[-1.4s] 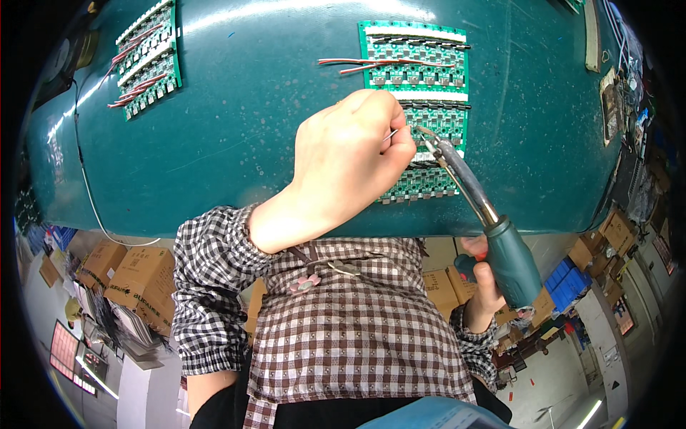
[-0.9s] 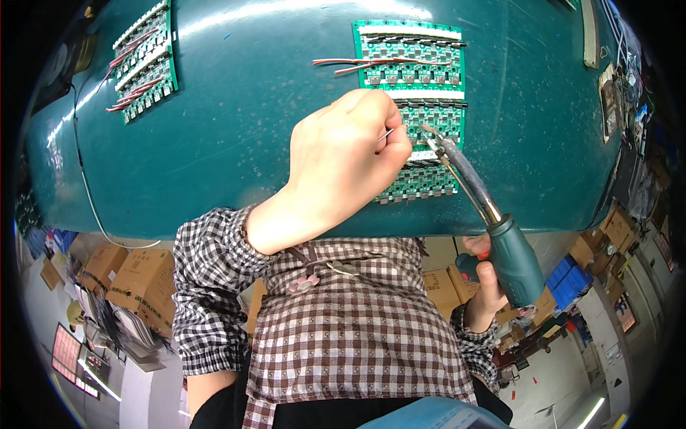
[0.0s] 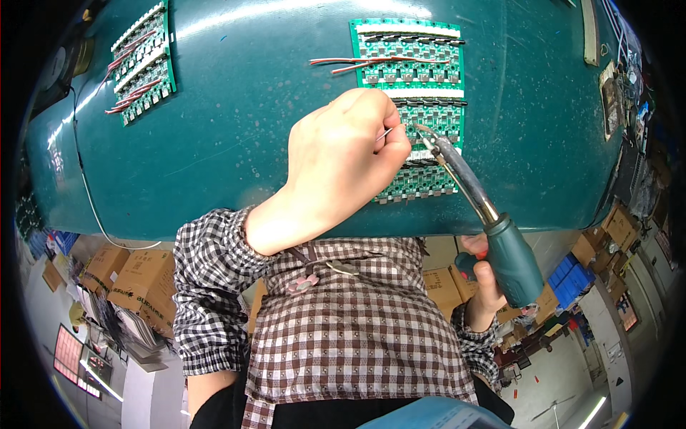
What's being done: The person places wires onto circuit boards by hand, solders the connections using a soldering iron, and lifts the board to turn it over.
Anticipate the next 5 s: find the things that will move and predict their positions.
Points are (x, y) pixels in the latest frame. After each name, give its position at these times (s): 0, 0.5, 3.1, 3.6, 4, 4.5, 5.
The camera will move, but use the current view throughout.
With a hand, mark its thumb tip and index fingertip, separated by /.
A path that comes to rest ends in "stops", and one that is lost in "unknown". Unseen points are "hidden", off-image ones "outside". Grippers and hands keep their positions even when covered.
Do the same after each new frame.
green soldering gun: (496, 221) (496, 221) (492, 221) (491, 220) (498, 224) (537, 204) (553, 188)
short red and white wire: (385, 133) hidden (388, 134) (388, 134) (381, 132) (371, 129) (361, 130)
right hand: (465, 265)/(479, 233) (466, 266)/(478, 233) (461, 267)/(486, 226) (458, 268)/(482, 226) (469, 269)/(480, 237) (531, 245)/(516, 212) (551, 227)/(528, 196)

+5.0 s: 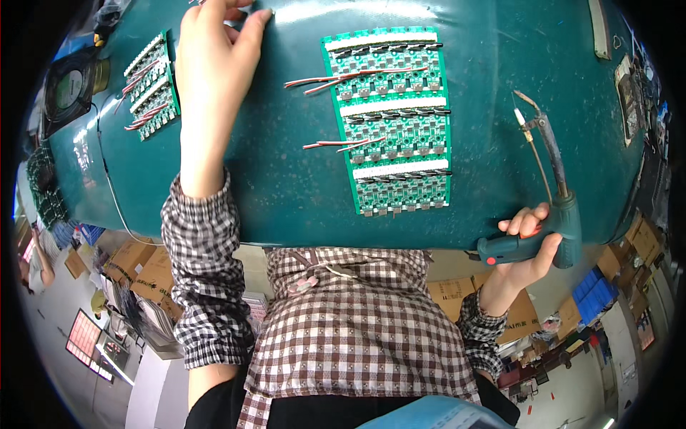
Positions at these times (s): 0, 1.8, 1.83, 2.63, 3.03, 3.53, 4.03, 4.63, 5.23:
green soldering gun: (564, 198) hidden hidden (563, 186) (563, 191) (569, 211) (558, 228) (533, 233) (524, 233)
short red and white wire: hidden hidden hidden (262, 96) (348, 106) (361, 146) (388, 140) stops
left hand: (260, 16)/(248, 4) outside outside (248, 114)/(271, 97) (330, 122)/(335, 109) (372, 147)/(366, 141) (389, 140)/(386, 136) stops
right hand: (560, 241)/(537, 206) (560, 195)/(560, 168) (559, 190)/(557, 165) (560, 220)/(543, 198) (560, 230)/(541, 201) (560, 257)/(544, 218) (539, 279)/(533, 229) (511, 281)/(507, 239) (501, 281)/(501, 242)

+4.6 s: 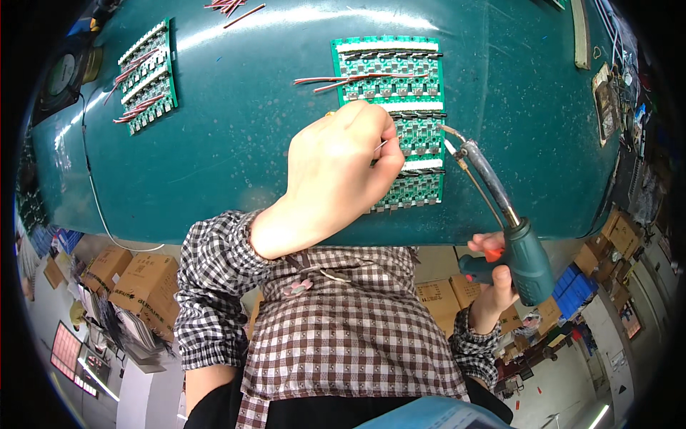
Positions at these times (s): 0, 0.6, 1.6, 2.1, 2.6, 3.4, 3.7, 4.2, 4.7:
green soldering gun: (517, 227) (508, 228) (490, 229) (488, 229) (485, 228) (485, 227) (495, 231) (532, 184) (527, 184)
right hand: (499, 272)/(492, 235) (490, 272)/(486, 238) (461, 272)/(472, 241) (456, 271)/(469, 243) (453, 271)/(468, 242) (453, 269)/(467, 241) (468, 270)/(477, 247) (507, 221)/(493, 215) (503, 224)/(492, 219)

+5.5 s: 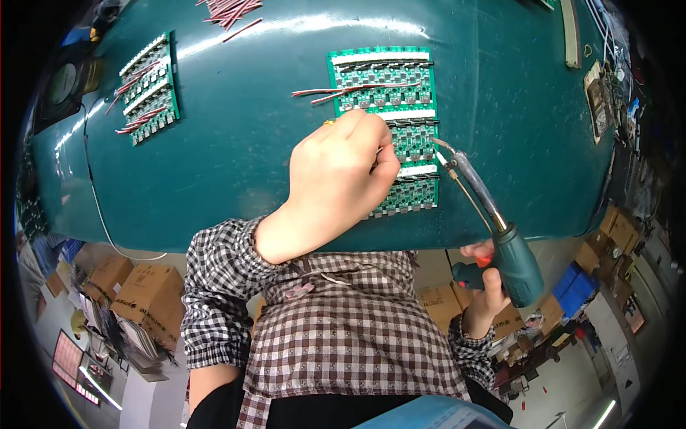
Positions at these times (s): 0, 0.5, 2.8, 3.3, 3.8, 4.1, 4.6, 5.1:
green soldering gun: (505, 232) (495, 236) (481, 233) stops
right hand: (486, 273)/(485, 242) (473, 283)/(482, 241) (452, 276)/(464, 246) (451, 275)/(464, 244) (461, 274)/(470, 245) (459, 275)/(467, 248) (457, 274)/(465, 248) (453, 274)/(467, 243)

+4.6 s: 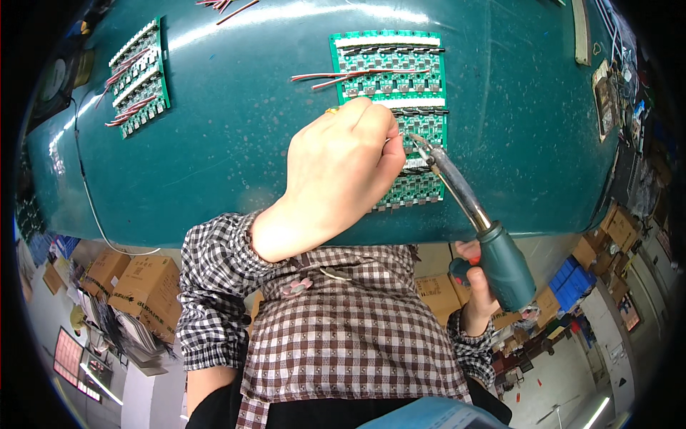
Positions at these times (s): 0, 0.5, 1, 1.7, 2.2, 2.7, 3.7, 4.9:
green soldering gun: (489, 230) (487, 229) (487, 230) (486, 229) (488, 229) (486, 229) (493, 232) (527, 209)
short red and white wire: (389, 138) hidden hidden hidden hidden hidden (388, 140) (373, 142)
left hand: (383, 137)/(383, 136) (385, 137)/(386, 136) (385, 137)/(386, 136) (385, 136)/(384, 136) (384, 138)/(386, 135) (383, 137)/(384, 137) (388, 137)/(384, 137) (365, 149)/(364, 141)
right hand: (460, 271)/(469, 244) (456, 271)/(470, 239) (457, 272)/(469, 241) (457, 271)/(469, 240) (460, 272)/(469, 242) (457, 272)/(468, 241) (465, 273)/(473, 241) (521, 250)/(505, 218)

